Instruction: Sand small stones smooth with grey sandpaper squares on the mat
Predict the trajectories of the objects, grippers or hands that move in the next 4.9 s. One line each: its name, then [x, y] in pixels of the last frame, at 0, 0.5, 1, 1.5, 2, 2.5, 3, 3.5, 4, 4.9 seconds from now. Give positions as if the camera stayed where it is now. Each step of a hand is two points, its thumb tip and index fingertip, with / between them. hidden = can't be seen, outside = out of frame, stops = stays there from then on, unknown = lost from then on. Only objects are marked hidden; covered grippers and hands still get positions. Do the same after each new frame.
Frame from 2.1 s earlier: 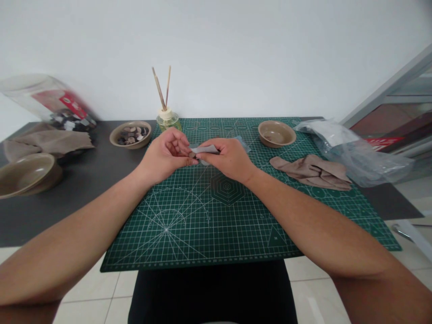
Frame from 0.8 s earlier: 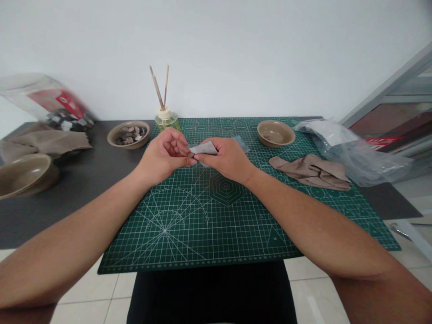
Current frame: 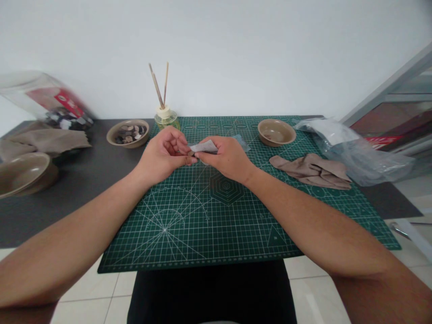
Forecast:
folded grey sandpaper square: [205, 147] [204, 147] [209, 140] [209, 144] [198, 143] [189, 147] [189, 145] [191, 145] stops
small dark stone: [192, 154] [191, 154] [194, 145] [193, 145] [193, 146] [191, 146] [190, 145] [188, 144] [186, 141] [189, 145]
left hand: [197, 164]/[183, 146] [198, 163]/[182, 145] [197, 154]/[191, 143] [198, 152]/[192, 147] [198, 152]/[189, 149] [192, 150]/[185, 147] [193, 149]/[185, 147] [194, 149]/[185, 144] [191, 146]/[182, 141] [193, 151]/[186, 148]
right hand: [195, 154]/[194, 156] [193, 154]/[194, 154] [198, 144]/[198, 142] [199, 145]/[195, 144] [203, 145]/[189, 142] [198, 153]/[179, 143] [200, 152]/[182, 140] [203, 151]/[185, 138] [203, 152]/[187, 137] [201, 152]/[189, 138]

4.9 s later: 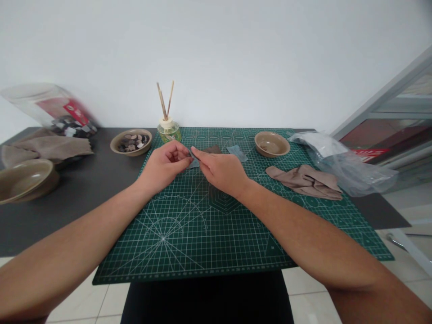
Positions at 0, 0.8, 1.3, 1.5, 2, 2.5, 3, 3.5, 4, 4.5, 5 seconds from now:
folded grey sandpaper square: [194, 155] [191, 155] [191, 157] [190, 156] [190, 155] [191, 155] [189, 155] [189, 155] [191, 156] [202, 152] [203, 155]
left hand: [194, 160]/[187, 157] [191, 161]/[187, 158] [192, 160]/[185, 155] [192, 160]/[184, 156] [192, 161]/[185, 156] [194, 159]/[182, 155] [194, 160]/[181, 155] [193, 159]/[180, 154] [193, 158]/[181, 154] [190, 158]/[179, 152] [196, 158]/[191, 153]

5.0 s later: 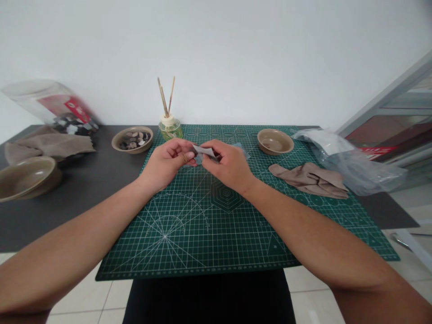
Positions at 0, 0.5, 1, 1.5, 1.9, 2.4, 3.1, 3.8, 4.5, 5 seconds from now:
folded grey sandpaper square: [205, 152] [208, 152] [208, 152] [207, 152] [207, 153] [207, 153] [201, 156] [196, 155] stops
left hand: [198, 156]/[192, 150] [201, 160]/[193, 156] [202, 161]/[192, 156] [201, 161]/[194, 157] [203, 163]/[194, 158] [202, 167]/[193, 158] [199, 163]/[189, 158] [200, 163]/[190, 159] [199, 160]/[189, 156] [198, 158]/[188, 155]

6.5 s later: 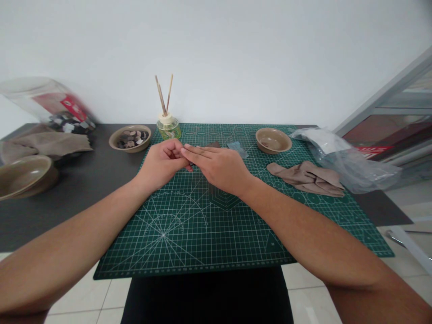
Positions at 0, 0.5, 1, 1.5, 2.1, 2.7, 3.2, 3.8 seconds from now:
right hand: [198, 159]/[178, 151] [200, 160]/[183, 154] [203, 157]/[184, 148] stops

